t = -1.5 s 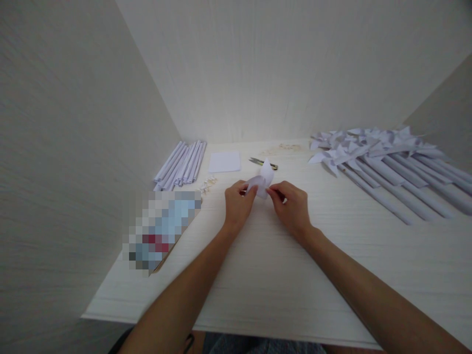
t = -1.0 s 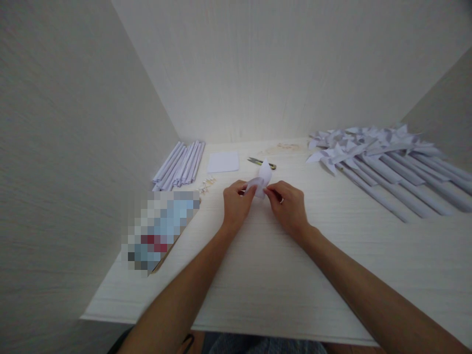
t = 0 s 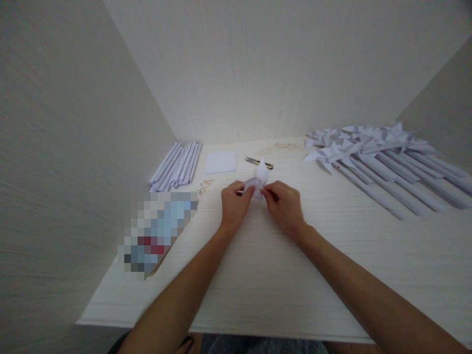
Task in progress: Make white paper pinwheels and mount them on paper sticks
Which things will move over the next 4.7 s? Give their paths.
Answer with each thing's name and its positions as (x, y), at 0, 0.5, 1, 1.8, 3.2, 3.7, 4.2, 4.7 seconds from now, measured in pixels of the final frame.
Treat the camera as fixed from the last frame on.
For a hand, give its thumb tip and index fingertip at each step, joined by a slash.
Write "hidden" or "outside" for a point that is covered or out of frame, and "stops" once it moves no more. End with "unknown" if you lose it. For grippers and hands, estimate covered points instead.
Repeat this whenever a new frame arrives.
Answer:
left hand: (253, 187)/(256, 188) (254, 186)/(256, 188) (256, 187)/(258, 189) (253, 189)/(259, 190) (258, 187)/(264, 191) stops

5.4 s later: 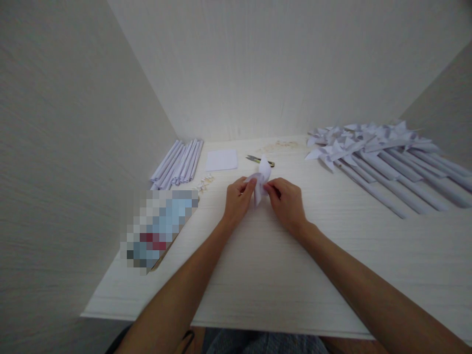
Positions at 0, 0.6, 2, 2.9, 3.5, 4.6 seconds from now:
left hand: (255, 178)/(258, 194) (256, 178)/(256, 196) (256, 179)/(259, 179) (256, 180)/(259, 180) (256, 179)/(260, 179) (255, 180)/(261, 183)

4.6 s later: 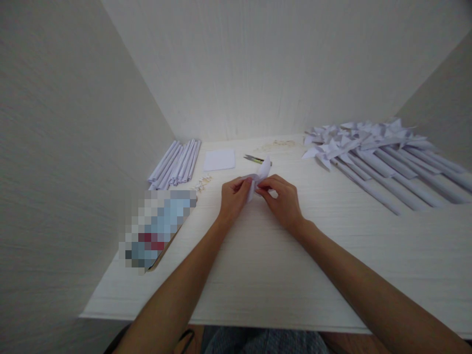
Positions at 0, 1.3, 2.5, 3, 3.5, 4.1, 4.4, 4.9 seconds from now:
white paper pinwheel: (257, 177) (257, 176) (261, 181) (265, 186) (260, 180) (260, 184) (261, 184) (265, 183)
left hand: (252, 179)/(258, 182) (253, 179)/(257, 178) (255, 180)/(259, 190) (258, 183)/(260, 194) (251, 177)/(255, 183) (254, 180)/(256, 185) (254, 180)/(256, 190) (257, 183)/(258, 182)
right hand: (257, 189)/(256, 191) (257, 189)/(255, 188) (261, 184)/(273, 180) (255, 187)/(271, 177) (256, 190)/(268, 172) (256, 189)/(260, 179) stops

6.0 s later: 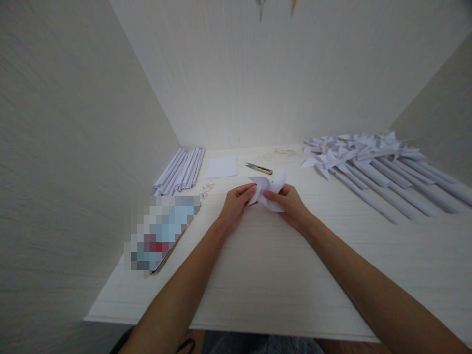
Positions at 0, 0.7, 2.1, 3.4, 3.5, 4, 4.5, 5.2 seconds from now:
white paper pinwheel: (267, 191) (273, 186) (290, 176) (287, 177) (286, 177) (287, 175) (283, 173) (286, 176)
left hand: (258, 187)/(258, 185) (265, 196)/(266, 188) (259, 194)/(261, 189) (258, 191)/(256, 195) (253, 184)/(251, 188) (196, 160)/(196, 161) (193, 172)/(193, 171) (256, 197)/(253, 179)
right hand: (262, 194)/(263, 189) (269, 185)/(273, 184) (288, 174)/(292, 176) (280, 176)/(286, 179) (281, 176)/(285, 179) (282, 175)/(286, 177) (279, 176)/(283, 176) (283, 175)/(288, 177)

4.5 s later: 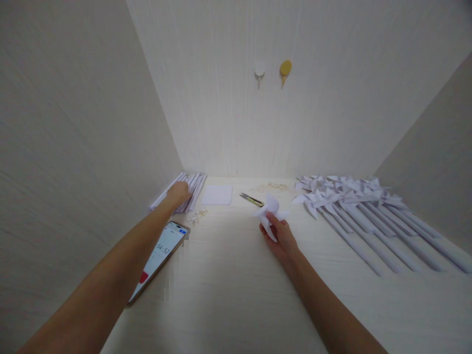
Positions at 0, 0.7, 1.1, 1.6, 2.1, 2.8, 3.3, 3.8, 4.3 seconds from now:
white paper pinwheel: (269, 210) (272, 213) (269, 213) (267, 221) (264, 220) (264, 226) (263, 229) (259, 228) (258, 228)
rolled white paper stick: hidden (235, 218) (239, 236) (236, 248) (238, 253) (226, 263) (221, 274) stops
left hand: (189, 196)/(190, 195) (242, 231)/(242, 212) (247, 243)/(248, 221) (242, 229)/(249, 226) (247, 235)/(249, 228) (232, 219)/(244, 219) (247, 237)/(253, 220) stops
right hand: (265, 213)/(269, 213) (269, 212)/(274, 215) (266, 214)/(269, 215) (263, 220)/(267, 219) (262, 221)/(265, 218) (262, 226)/(263, 221) (263, 227)/(259, 222) (258, 228)/(258, 222) (256, 228)/(259, 224)

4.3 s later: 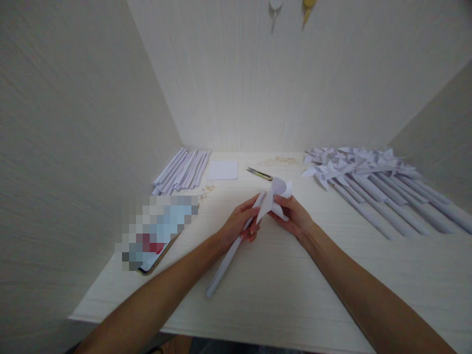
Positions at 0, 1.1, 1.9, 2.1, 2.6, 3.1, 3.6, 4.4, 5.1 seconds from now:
white paper pinwheel: (274, 199) (274, 200) (272, 200) (271, 200) (269, 200) (285, 198) (278, 202) (268, 202) (267, 202)
left hand: (262, 208)/(267, 194) (265, 216)/(264, 191) (260, 202)/(263, 192) (262, 204)/(262, 191) (262, 207)/(263, 194) (263, 206)/(268, 196) (261, 205)/(270, 200) (263, 204)/(269, 197) (259, 199)/(264, 206)
right hand: (272, 198)/(274, 194) (272, 200)/(271, 195) (271, 202)/(269, 200) (271, 201)/(269, 198) (266, 202)/(263, 202) (281, 195)/(280, 195) (275, 201)/(272, 196) (267, 202)/(267, 199) (265, 202)/(263, 199)

